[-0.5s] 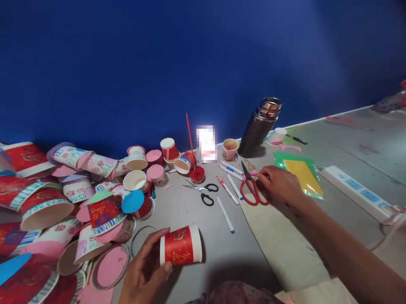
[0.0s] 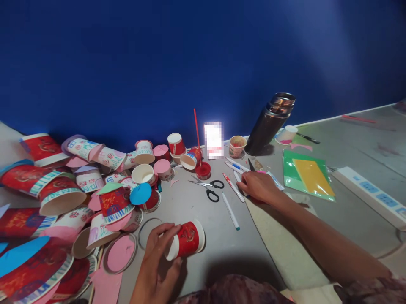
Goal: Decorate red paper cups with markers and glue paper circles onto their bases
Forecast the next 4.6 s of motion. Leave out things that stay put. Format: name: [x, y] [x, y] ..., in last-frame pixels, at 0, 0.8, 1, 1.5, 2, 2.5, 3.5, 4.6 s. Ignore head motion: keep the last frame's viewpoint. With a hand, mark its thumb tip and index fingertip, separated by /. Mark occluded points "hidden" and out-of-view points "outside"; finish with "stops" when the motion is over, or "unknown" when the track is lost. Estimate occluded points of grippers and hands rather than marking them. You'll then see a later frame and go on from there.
red paper cup with white rim: [187, 239] [180, 209] [180, 214] [183, 216] [188, 202] stops
white marker with blue end: [239, 178] [214, 182] [216, 182] [199, 205] [208, 188] [214, 198] [210, 208] [210, 209]
left hand: [179, 253]/[180, 230] [167, 207]/[177, 191] [167, 207]/[183, 194] [174, 200]/[180, 194] [200, 220]/[172, 188] [194, 221]/[180, 188] stops
right hand: [239, 182]/[246, 188] [231, 217]/[204, 175] [207, 192]/[204, 182] [196, 219]/[192, 213] [204, 198]/[199, 194] [208, 200]/[204, 201] [204, 209]/[204, 214] [204, 211]/[204, 215]

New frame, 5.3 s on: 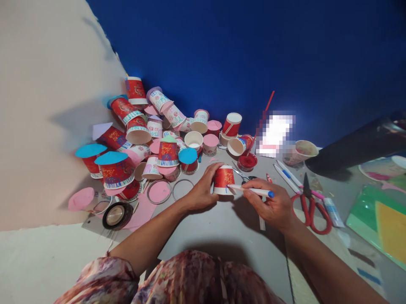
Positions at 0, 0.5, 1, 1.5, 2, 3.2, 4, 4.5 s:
white marker with blue end: [252, 190] [254, 189] [254, 191] [253, 193] [254, 193] [262, 190] [262, 189] [266, 189]
left hand: [219, 196]/[225, 165] [230, 198]/[225, 164] [228, 196]/[224, 163] [227, 197]/[223, 163] [227, 197]/[223, 163] [223, 197]/[222, 163] [222, 198]/[223, 164] [225, 198]/[223, 163]
right hand: [245, 189]/[241, 191] [246, 188]/[243, 190] [247, 189]/[243, 190] [246, 191]/[241, 192] [248, 192]/[242, 193] [255, 186]/[251, 189] [255, 185]/[252, 189] [259, 184]/[256, 190]

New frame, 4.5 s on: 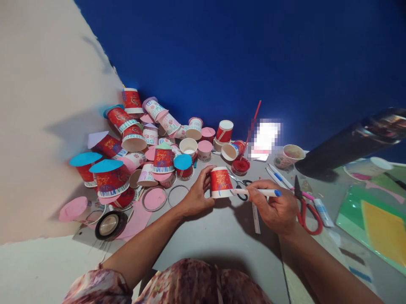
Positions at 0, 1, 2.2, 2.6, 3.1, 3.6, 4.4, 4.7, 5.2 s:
white marker with blue end: [256, 192] [252, 193] [256, 191] [256, 192] [250, 197] [252, 193] [257, 191] [256, 190] [261, 193]
right hand: [250, 187]/[248, 193] [247, 190]/[244, 195] [251, 187]/[247, 192] [250, 189]/[247, 195] [245, 194]/[242, 200] [248, 191]/[245, 199] [251, 187]/[248, 195] [252, 187]/[248, 193] [255, 185]/[251, 194]

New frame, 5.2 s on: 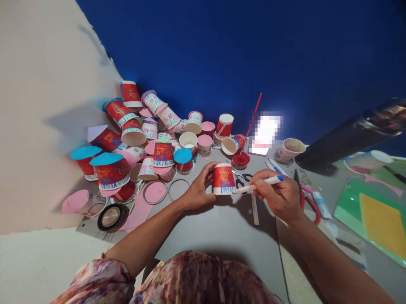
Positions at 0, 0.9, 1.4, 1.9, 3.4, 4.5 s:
red paper cup with white rim: [223, 179] [223, 181] [223, 179] [224, 177] [219, 185] [220, 187]
white marker with blue end: [259, 184] [253, 186] [263, 174] [249, 163] [248, 184] [245, 185]
right hand: [253, 177]/[250, 186] [247, 182]/[244, 190] [258, 172]/[250, 171] [233, 192]/[236, 159] [239, 184]/[235, 181] [238, 185]/[232, 184]

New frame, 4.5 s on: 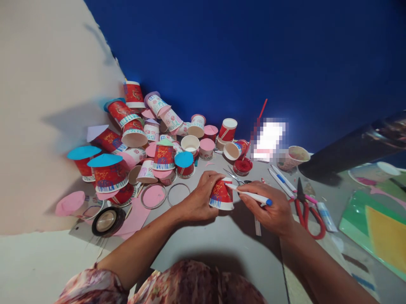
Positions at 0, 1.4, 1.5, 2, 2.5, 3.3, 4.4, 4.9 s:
white marker with blue end: [250, 194] [256, 191] [257, 192] [258, 191] [258, 194] [255, 197] [253, 197] [258, 193]
right hand: [242, 194]/[236, 193] [247, 191]/[242, 190] [248, 190]/[243, 190] [250, 189]/[245, 189] [249, 191]/[245, 193] [247, 193]/[242, 197] [246, 193]/[241, 196] [250, 190]/[245, 193]

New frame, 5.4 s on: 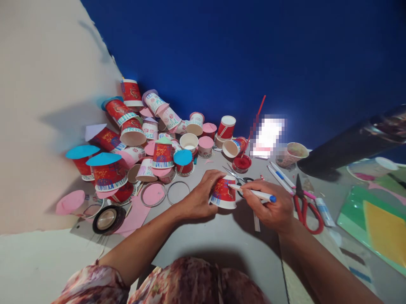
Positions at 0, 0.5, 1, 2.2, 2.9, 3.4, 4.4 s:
red paper cup with white rim: [224, 193] [226, 191] [223, 179] [213, 182] [212, 177] [221, 183] [222, 176]
white marker with blue end: [253, 193] [265, 184] [248, 169] [248, 173] [242, 174] [241, 174] [263, 173]
left hand: [218, 207]/[229, 177] [223, 207]/[227, 174] [219, 201]/[217, 164] [207, 175]/[218, 169] [195, 164]/[218, 169] unknown
right hand: [245, 188]/[241, 192] [254, 184]/[249, 179] [233, 204]/[241, 162] [231, 199]/[237, 164] [228, 199]/[233, 166] [226, 198]/[232, 165] [252, 174]/[250, 170]

